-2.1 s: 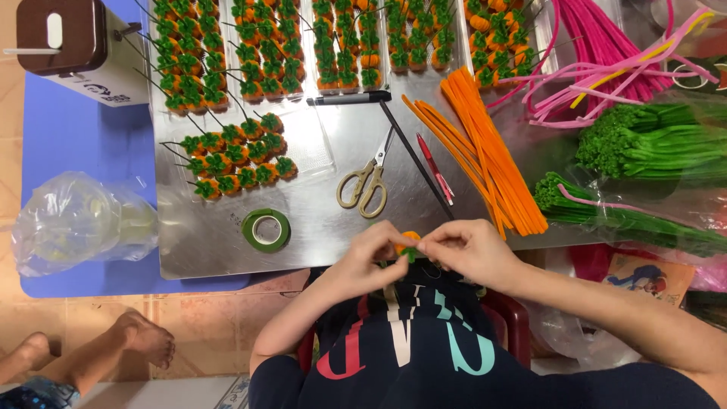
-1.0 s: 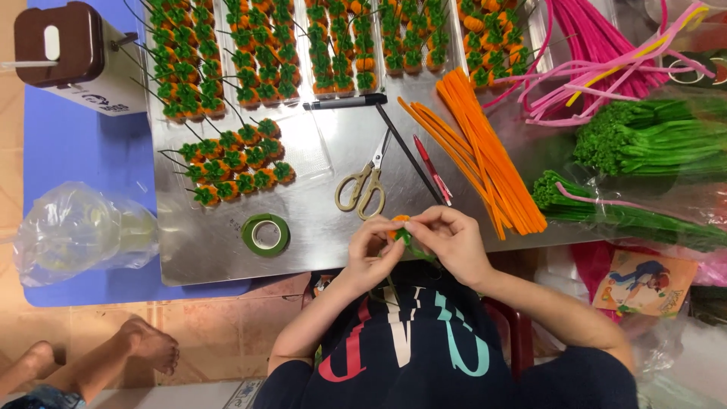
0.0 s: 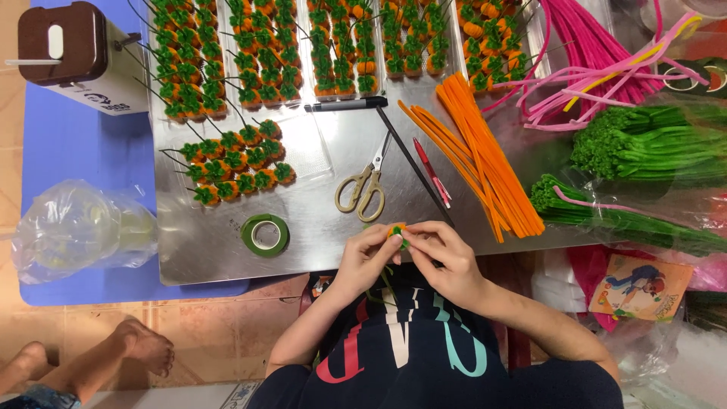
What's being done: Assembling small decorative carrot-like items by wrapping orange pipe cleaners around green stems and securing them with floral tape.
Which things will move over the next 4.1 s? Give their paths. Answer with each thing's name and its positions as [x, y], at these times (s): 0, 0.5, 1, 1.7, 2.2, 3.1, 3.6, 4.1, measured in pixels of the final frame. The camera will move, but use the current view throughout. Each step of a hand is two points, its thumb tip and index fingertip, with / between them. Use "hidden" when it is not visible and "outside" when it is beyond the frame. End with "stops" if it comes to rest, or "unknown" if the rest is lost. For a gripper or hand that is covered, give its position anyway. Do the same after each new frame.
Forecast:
orange pipe-cleaner carrot with green leaves: [398, 234] [413, 256] [410, 248] [410, 267] [415, 271] [413, 272] [416, 251] [418, 250]
left hand: [401, 239]/[406, 225] [411, 261]/[417, 251] [412, 250]/[411, 226] [413, 268]/[428, 250] [416, 281]/[424, 265] [414, 280]/[426, 260] [420, 257]/[425, 235] [414, 244]/[425, 235]
right hand: [410, 244]/[402, 232] [436, 251]/[424, 252] [423, 244]/[420, 236] [427, 263]/[415, 263] [435, 268]/[425, 263] [429, 274]/[425, 267] [423, 246]/[421, 249] [424, 248]/[420, 236]

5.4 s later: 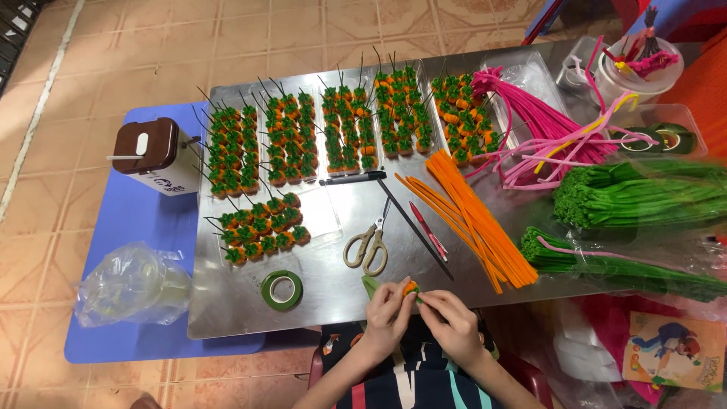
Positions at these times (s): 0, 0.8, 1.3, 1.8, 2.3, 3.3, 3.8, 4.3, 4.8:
orange pipe-cleaner carrot with green leaves: [411, 292] [409, 300] [408, 304] [400, 302] [402, 307] [406, 317] [408, 325] [411, 333] [411, 334]
left hand: [413, 294]/[409, 277] [416, 296]/[406, 315] [410, 300]/[411, 301] [415, 289]/[412, 307] [424, 333]/[411, 328] [419, 313]/[417, 309] [414, 312]/[414, 311] [425, 342]/[410, 338] [420, 327]/[411, 321]
right hand: [420, 306]/[419, 294] [407, 321]/[408, 311] [415, 311]/[413, 310] [411, 326]/[409, 316] [414, 324]/[412, 331] [419, 326]/[417, 324] [415, 323]/[414, 326] [414, 339]/[410, 347] [422, 339]/[421, 345]

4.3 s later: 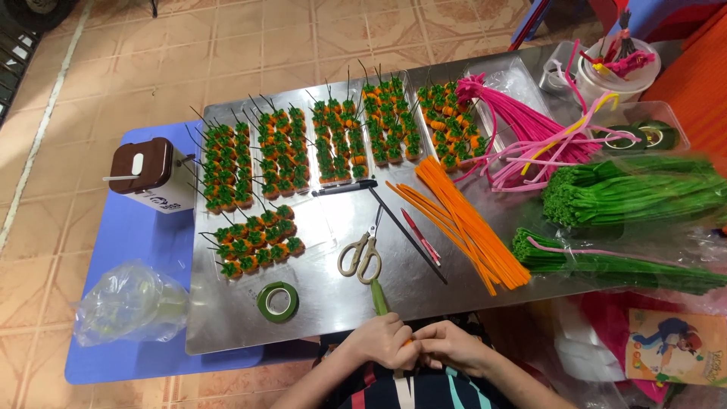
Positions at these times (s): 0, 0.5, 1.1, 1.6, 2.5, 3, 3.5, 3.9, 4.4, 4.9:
orange pipe-cleaner carrot with green leaves: [409, 340] [408, 340] [449, 274] [413, 266] [405, 267] [406, 289] [406, 295] [396, 287] [405, 292] [404, 298]
strip of green floral tape: [379, 299] [379, 299] [375, 310] [383, 324] stops
left hand: [423, 348]/[408, 344] [417, 333]/[408, 327] [360, 282]/[353, 246] [394, 259]/[392, 240] [398, 259]/[407, 250] [407, 295]/[410, 266] [400, 298]/[409, 277] [392, 280]/[405, 270] [404, 293]/[411, 277] [397, 291]/[410, 283]
right hand: [412, 345]/[409, 354] [420, 345]/[419, 351] [432, 293]/[433, 280] [398, 274]/[399, 257] [416, 290]/[412, 269] [416, 289]/[411, 280] [411, 287]/[409, 286] [402, 298]/[397, 289] [421, 288]/[409, 291] [410, 293]/[411, 289]

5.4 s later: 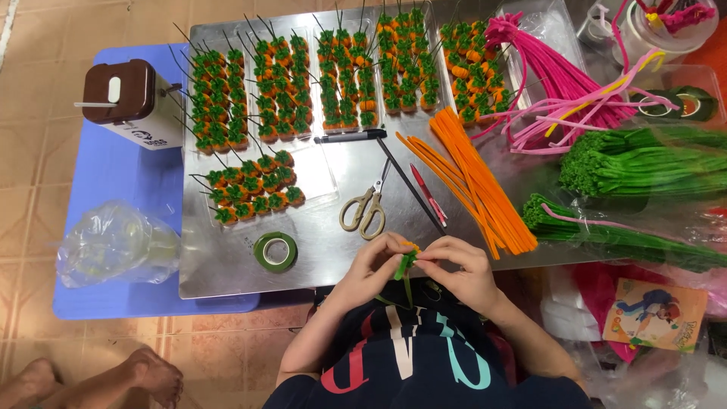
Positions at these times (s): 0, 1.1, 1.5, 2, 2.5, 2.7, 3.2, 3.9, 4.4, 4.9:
orange pipe-cleaner carrot with green leaves: [409, 257] [406, 257] [413, 247] [420, 259] [417, 262] [413, 260] [410, 250] [424, 240] [434, 222] [433, 228]
strip of green floral tape: [408, 290] [408, 290] [408, 290] [408, 290] [408, 290] [408, 290] [408, 290] [382, 256] [392, 268] [397, 279]
left hand: [402, 255]/[407, 257] [412, 255]/[418, 249] [412, 246]/[420, 237] [418, 255]/[434, 246] [421, 269]/[432, 246] [416, 266]/[428, 247] [416, 262]/[411, 233] [356, 236]/[358, 205] [406, 242]/[396, 227] [410, 247]/[409, 234]
right hand: [417, 261]/[417, 254] [415, 259]/[415, 263] [419, 253]/[419, 249] [430, 252]/[425, 257] [432, 251]/[425, 258] [428, 253]/[424, 255] [434, 267]/[422, 264] [433, 243]/[433, 239] [432, 240]/[445, 224] [413, 261]/[441, 220]

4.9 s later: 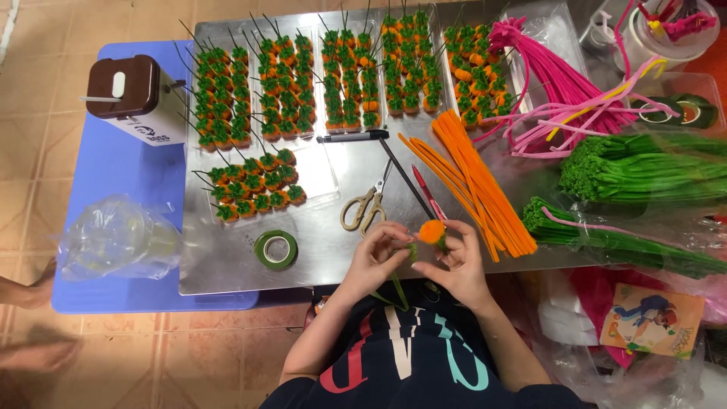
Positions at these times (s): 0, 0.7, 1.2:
orange pipe-cleaner carrot with green leaves: [433, 233] [434, 294] [433, 301]
strip of green floral tape: [398, 284] [391, 291] [369, 293]
left hand: [410, 251]/[409, 238] [410, 275]/[409, 274] [364, 287]/[365, 287]
right hand: [412, 265]/[441, 225] [419, 274]/[425, 260] [422, 282]/[418, 268]

